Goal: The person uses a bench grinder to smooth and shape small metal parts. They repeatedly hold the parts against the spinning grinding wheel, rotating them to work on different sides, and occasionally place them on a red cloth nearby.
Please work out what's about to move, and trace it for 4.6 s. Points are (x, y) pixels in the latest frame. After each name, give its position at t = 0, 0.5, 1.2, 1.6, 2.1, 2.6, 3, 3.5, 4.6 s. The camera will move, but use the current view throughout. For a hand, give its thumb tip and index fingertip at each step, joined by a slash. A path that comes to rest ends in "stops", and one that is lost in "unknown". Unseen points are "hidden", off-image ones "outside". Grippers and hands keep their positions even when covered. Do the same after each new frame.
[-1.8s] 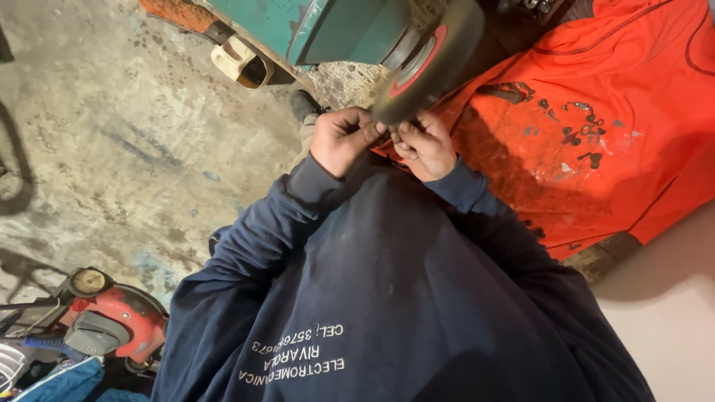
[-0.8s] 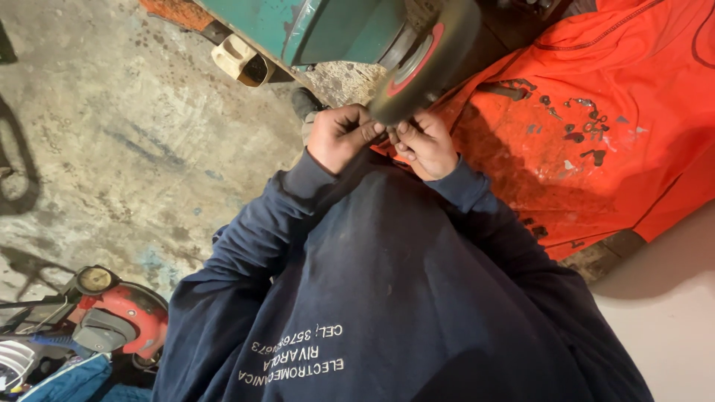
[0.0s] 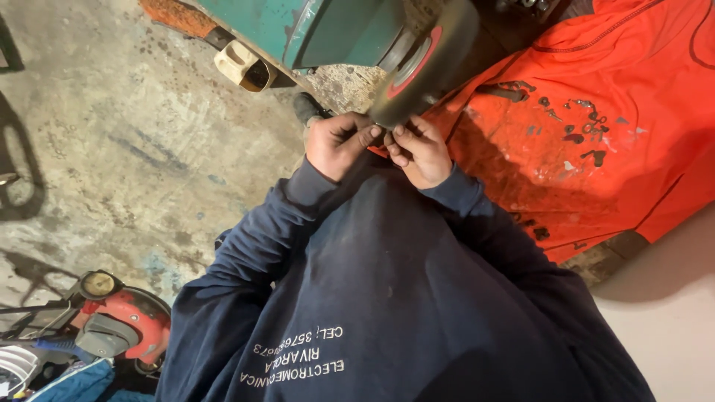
left hand: (375, 128)/(374, 134) (378, 126)/(375, 129) (378, 127)/(377, 115) (378, 127)/(377, 115) (377, 127)/(378, 113) (377, 125)/(378, 118) (376, 121)/(375, 122) (374, 118)/(377, 126) (366, 110)/(372, 133)

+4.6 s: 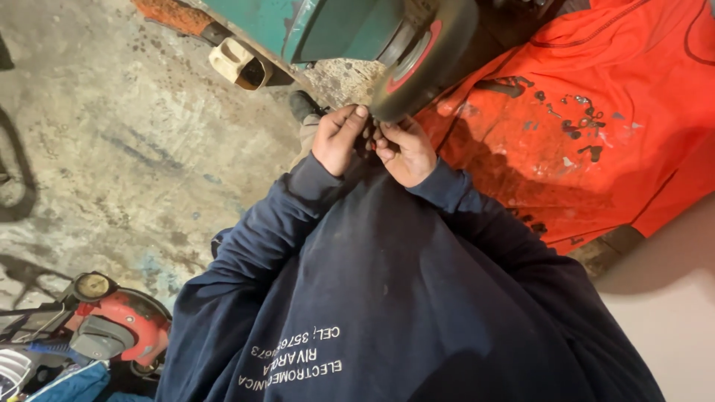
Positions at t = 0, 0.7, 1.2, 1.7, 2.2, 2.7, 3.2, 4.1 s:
left hand: (361, 109)/(367, 133) (357, 107)/(368, 129) (357, 109)/(371, 131) (359, 115)/(367, 138) (356, 116)/(367, 137) (354, 116)/(366, 136) (357, 117)/(368, 137) (367, 124)/(364, 111)

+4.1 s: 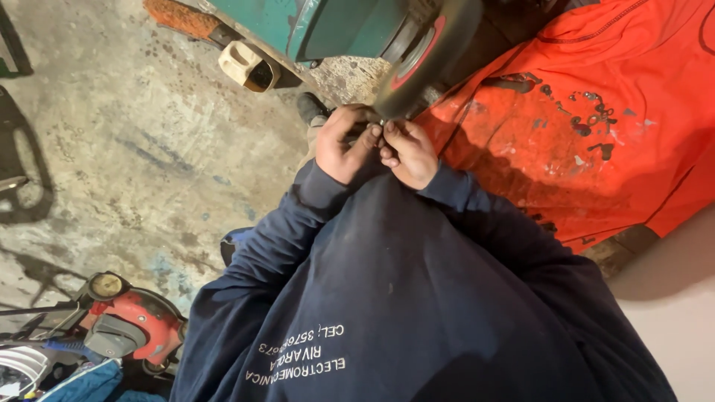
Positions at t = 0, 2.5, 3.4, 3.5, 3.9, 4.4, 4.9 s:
small steel bolt: (381, 123) (390, 159) hidden hidden hidden hidden hidden
flat dark metal bar: (506, 84) (506, 84) (517, 128) (528, 130) (547, 130) (553, 124) (553, 124)
left hand: (376, 127)/(373, 115) (369, 169)/(371, 161) (407, 152)/(411, 137) (404, 142)/(407, 117) (401, 135)/(405, 103) (451, 88)/(471, 71) (470, 83)/(477, 79)

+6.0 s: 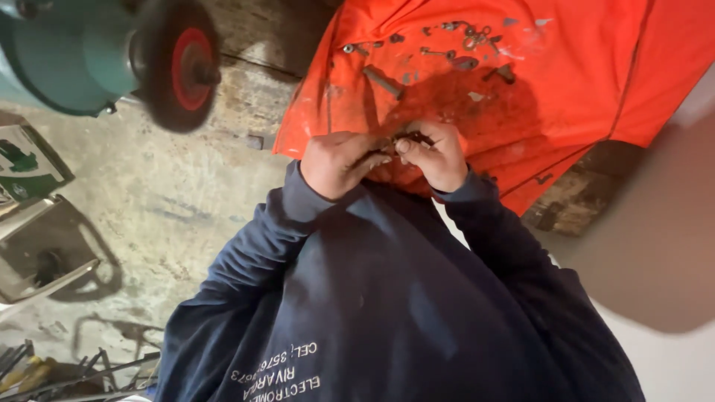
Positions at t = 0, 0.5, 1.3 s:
small rusty bolt: (390, 145) (344, 166) (279, 178)
left hand: (384, 158)/(380, 142) (351, 168)/(352, 159) (328, 172)/(322, 161)
right hand: (401, 142)/(396, 138) (384, 156)/(383, 147) (348, 165)/(349, 139)

